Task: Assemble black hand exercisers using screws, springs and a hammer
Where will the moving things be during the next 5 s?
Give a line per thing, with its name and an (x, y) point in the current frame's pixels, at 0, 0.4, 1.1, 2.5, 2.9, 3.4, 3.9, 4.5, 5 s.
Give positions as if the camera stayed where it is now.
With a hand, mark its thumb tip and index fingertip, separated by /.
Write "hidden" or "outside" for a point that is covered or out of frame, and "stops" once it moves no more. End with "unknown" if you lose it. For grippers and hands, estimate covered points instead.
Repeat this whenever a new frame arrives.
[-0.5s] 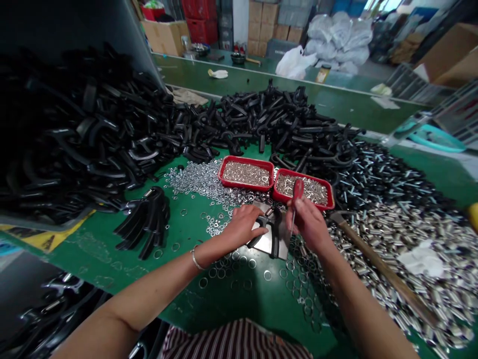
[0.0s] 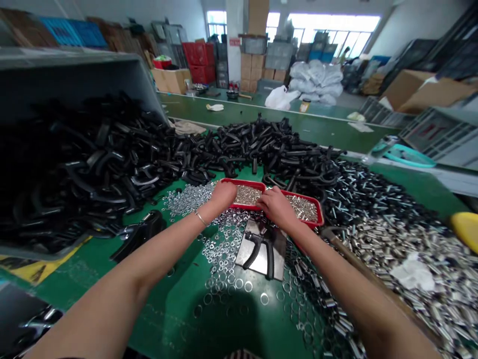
wooden-handled hammer: (362, 269) (362, 269) (362, 269) (362, 269) (362, 269) (362, 269) (366, 271) (375, 280) (371, 285)
right hand: (259, 204)/(259, 206) (250, 198)/(249, 200) (278, 227)/(277, 225) (269, 239)/(270, 242) (266, 241)/(264, 243) (268, 244)/(264, 241) (350, 258)/(350, 252) (354, 261)/(356, 266) (349, 261)/(348, 267)

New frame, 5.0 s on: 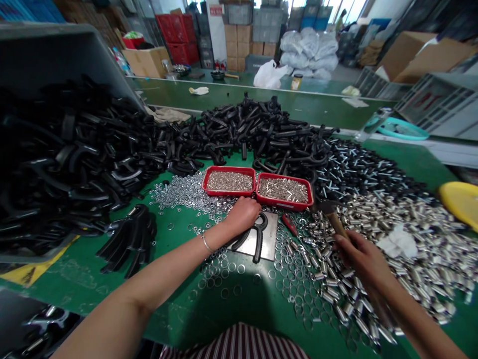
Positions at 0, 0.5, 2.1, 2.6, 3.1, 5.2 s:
wooden-handled hammer: (356, 257) (320, 251) (297, 232) (308, 252) hidden hidden
black hand exerciser: (254, 230) (255, 232) (252, 232) (248, 239) (88, 244) hidden
bunch of black hand exercisers: (131, 239) (131, 239) (131, 239) (131, 239) (131, 239) (98, 307)
left hand: (259, 211)/(258, 214) (259, 223)/(259, 215) (246, 240)/(242, 239) (241, 244)/(237, 243) (97, 239)/(97, 241) (60, 338)/(74, 312)
right hand: (337, 238)/(336, 243) (307, 243)/(303, 238) (284, 224)/(287, 229) (299, 241)/(299, 242) (257, 236)/(254, 223) (20, 289)/(37, 301)

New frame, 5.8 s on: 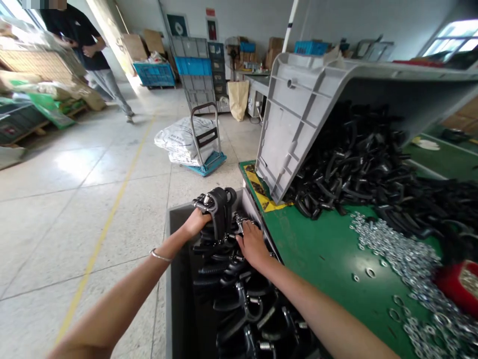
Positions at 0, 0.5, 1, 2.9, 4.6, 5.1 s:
bunch of black hand exercisers: (217, 208) (232, 204) (237, 212) hidden hidden hidden
black exerciser handle: hidden hidden hidden hidden (453, 321) outside
left hand: (216, 215)/(221, 209) (227, 206)/(227, 208) (236, 212)/(232, 211) (335, 223)/(325, 215) (471, 342)/(445, 323) outside
right hand: (236, 235)/(238, 218) (236, 232)/(239, 231) (238, 233)/(241, 233) outside unknown

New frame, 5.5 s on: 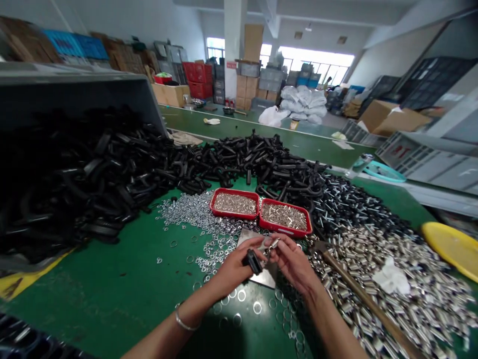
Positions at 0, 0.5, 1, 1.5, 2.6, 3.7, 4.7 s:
black exerciser handle: (252, 262) (234, 261) (227, 264) (228, 262) (216, 250) (232, 261) (241, 289)
silver coil spring: (271, 246) (252, 254) (244, 253) (244, 255) (241, 258) (254, 253) hidden
left hand: (260, 267)/(264, 262) (246, 261)/(248, 259) (236, 253)/(235, 252) (239, 255)/(237, 252) (220, 249)/(226, 243) (231, 267)/(243, 251) (252, 283)/(253, 277)
right hand: (280, 242)/(274, 236) (262, 245)/(255, 243) (253, 247)/(251, 246) (255, 248)/(250, 248) (244, 254)/(245, 253) (255, 255)/(258, 251) unknown

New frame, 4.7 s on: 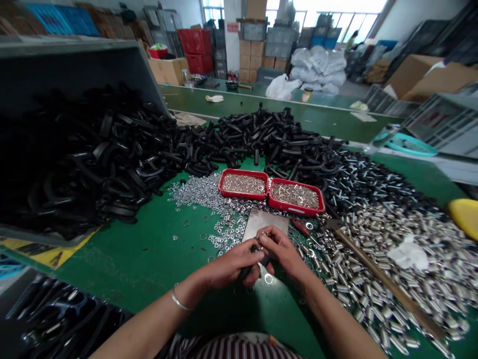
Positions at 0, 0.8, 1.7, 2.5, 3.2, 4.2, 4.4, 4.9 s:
black exerciser handle: (254, 261) (250, 227) (258, 235) (271, 238) (258, 238) (260, 242) (259, 246) (268, 239)
silver coil spring: hidden (246, 213) (253, 214) (261, 213) hidden (256, 226) (258, 232) (277, 225)
black-knobbed adjusting screw: hidden hidden (337, 215) (284, 220) hidden (267, 243) (265, 250) hidden
left hand: (265, 257)/(265, 252) (252, 213)/(255, 214) (266, 215)/(265, 221) (273, 212)/(273, 216) (261, 221)/(259, 225) (262, 231)/(262, 233) (263, 233)/(263, 235) (281, 230)/(276, 229)

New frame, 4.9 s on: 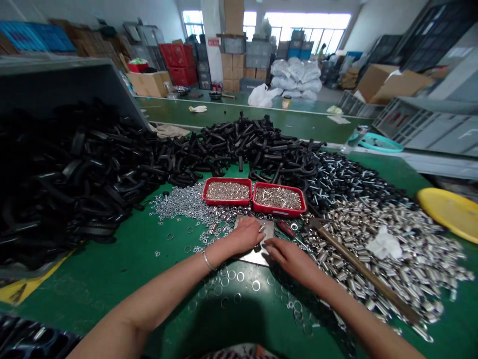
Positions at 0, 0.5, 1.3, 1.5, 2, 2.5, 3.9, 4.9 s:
wooden-handled hammer: (358, 265) (348, 255) (343, 272) (310, 269) (311, 267) (300, 260) (307, 259) (307, 259)
black exerciser handle: (254, 244) (247, 239) (247, 239) (251, 240) (254, 242) (253, 242) (257, 259) (254, 276)
silver coil spring: (262, 229) (262, 231) (261, 232) (263, 231) (262, 233) (264, 237) (269, 233) (257, 246)
left hand: (265, 234)/(260, 234) (265, 198)/(265, 200) (257, 218)/(257, 218) (254, 226)/(251, 230) (261, 238)/(256, 231) (258, 251)/(250, 217) (214, 156)/(217, 148) (247, 246)/(248, 251)
right hand: (270, 248)/(267, 250) (335, 242)/(336, 241) (319, 241)/(324, 244) (295, 241)/(300, 244) (295, 248)/(294, 242) (281, 247)/(273, 229) (261, 232)/(256, 233) (253, 250)/(254, 256)

